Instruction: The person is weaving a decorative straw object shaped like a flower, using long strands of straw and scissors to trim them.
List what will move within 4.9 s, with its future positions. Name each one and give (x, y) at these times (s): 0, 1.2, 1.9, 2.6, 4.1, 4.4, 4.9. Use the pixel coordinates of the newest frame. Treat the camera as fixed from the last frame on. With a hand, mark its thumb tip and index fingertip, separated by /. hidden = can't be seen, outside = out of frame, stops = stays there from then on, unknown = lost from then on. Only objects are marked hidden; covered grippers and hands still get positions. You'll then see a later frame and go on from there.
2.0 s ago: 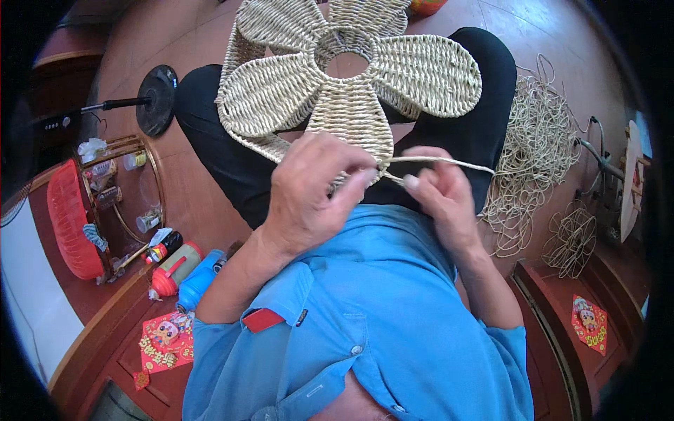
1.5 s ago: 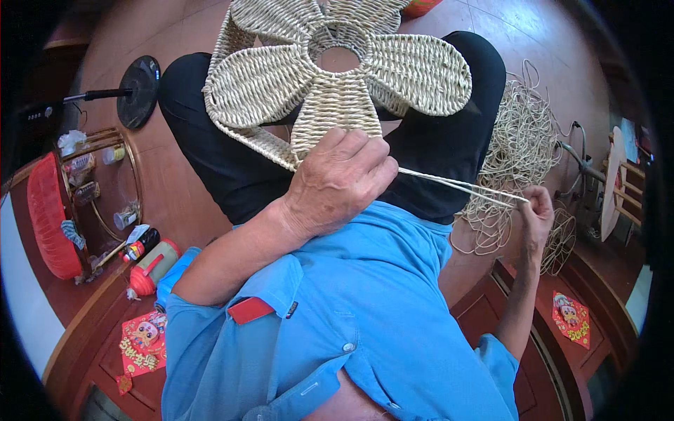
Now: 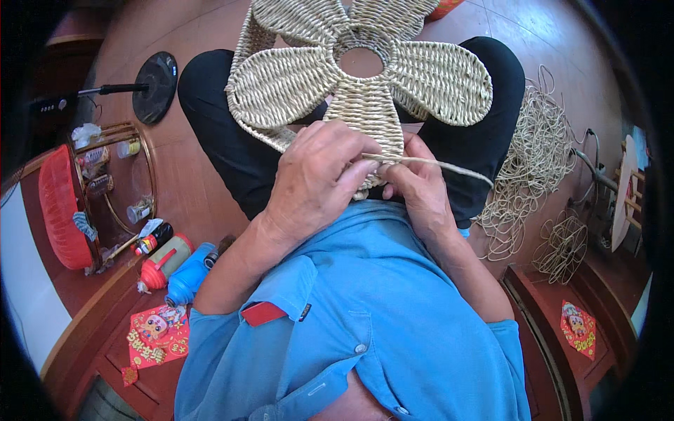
long straw strand: (434, 163) (433, 166) (433, 162) (336, 158) (429, 164) (431, 164) (253, 154)
left hand: (363, 159)/(368, 149) (350, 167)/(349, 160) (341, 162)/(326, 146) (275, 141)/(264, 143) (315, 156)/(334, 129) (304, 150)/(308, 122) (211, 150)/(224, 144)
right hand: (383, 163)/(380, 138) (378, 167)/(367, 140) (377, 169)/(370, 134) (368, 185)/(364, 166) (345, 188)/(350, 171) (347, 186)/(351, 173) (342, 186)/(338, 167)

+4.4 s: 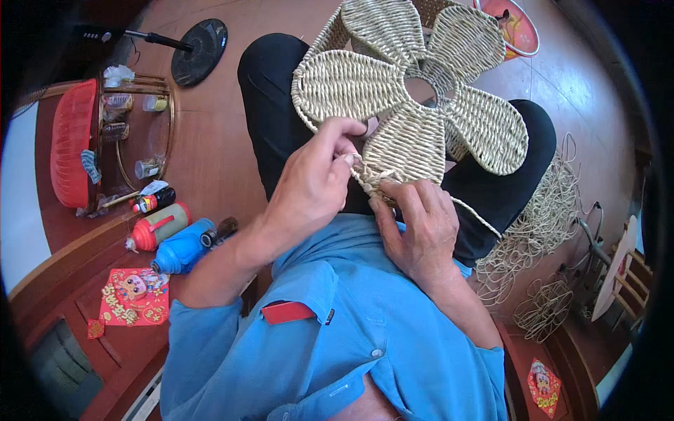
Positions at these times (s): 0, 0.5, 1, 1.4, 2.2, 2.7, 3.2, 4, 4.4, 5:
long straw strand: (461, 203) (298, 147) (190, 158) (304, 117) (312, 119) (315, 121) (314, 133) (317, 133) (318, 135) (299, 191)
left hand: (352, 159)/(363, 134) (258, 130)/(272, 129) (127, 135)/(125, 148) (129, 109)/(133, 105) (347, 193)/(373, 173) (345, 163)/(349, 126) (367, 174)/(377, 147) (344, 173)/(371, 129) (355, 174)/(375, 129) (343, 185)/(379, 156)
right hand: (380, 203)/(389, 192) (377, 202)/(381, 184) (347, 178)/(350, 171) (373, 164)/(385, 164) (400, 182)/(410, 180) (391, 189)/(392, 183) (391, 192)/(393, 185) (381, 186)/(388, 181) (387, 186)/(395, 180) (388, 188)/(391, 178)

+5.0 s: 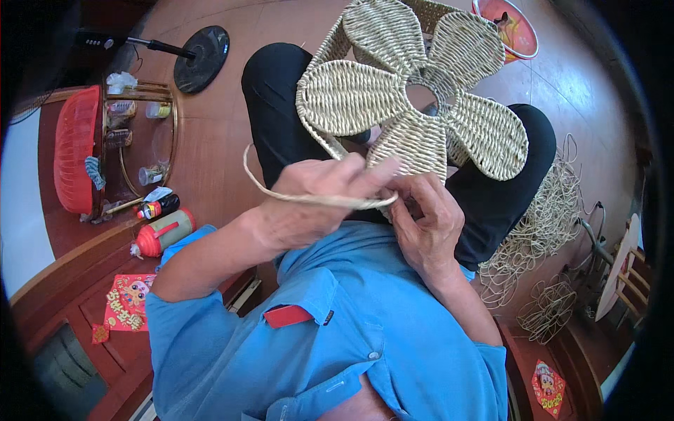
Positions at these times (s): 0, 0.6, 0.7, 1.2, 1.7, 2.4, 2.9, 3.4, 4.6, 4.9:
long straw strand: (305, 199) (242, 153) (232, 148) (189, 156) (240, 186) (334, 173) (341, 172) (284, 150) (291, 154) (294, 158)
left hand: (348, 193)/(382, 163) (210, 162)/(214, 140) (193, 146)/(199, 137) (96, 145)/(98, 142) (223, 140)/(240, 125) (327, 165)/(335, 153) (331, 167)/(336, 159) (391, 192)/(395, 184) (393, 199)/(412, 190) (396, 195)/(415, 187)
right hand: (392, 195)/(395, 185) (429, 209)/(440, 194) (419, 211)/(423, 191) (401, 197)/(395, 176) (399, 191)/(397, 167) (404, 193)/(397, 173) (412, 197)/(407, 178) (409, 204)/(404, 175) (413, 194)/(412, 169) (418, 201)/(424, 173)

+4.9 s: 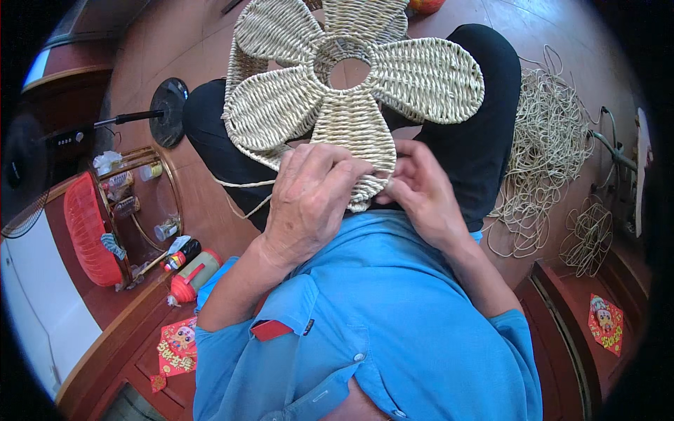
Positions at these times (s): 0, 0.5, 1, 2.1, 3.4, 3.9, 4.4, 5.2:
woven straw flower basket: (349, 81) (345, 83) (329, 91) (347, 81) stops
long straw strand: (242, 185) (506, 190) (511, 191) (432, 248) (408, 188) (433, 151) (547, 200) (441, 155)
left hand: (351, 182)/(365, 168) (453, 207)/(451, 194) (245, 99)/(263, 88) (360, 168)/(348, 164) (363, 178)/(360, 168) (322, 160)/(344, 139) (420, 187)/(421, 170) (359, 175)/(352, 171)
right hand: (385, 178)/(384, 146) (582, 201)/(576, 149) (580, 158)/(564, 185) (423, 238)/(390, 177) (384, 176)/(380, 140) (450, 180)/(428, 162) (608, 191)/(607, 184) (383, 172)/(386, 155)

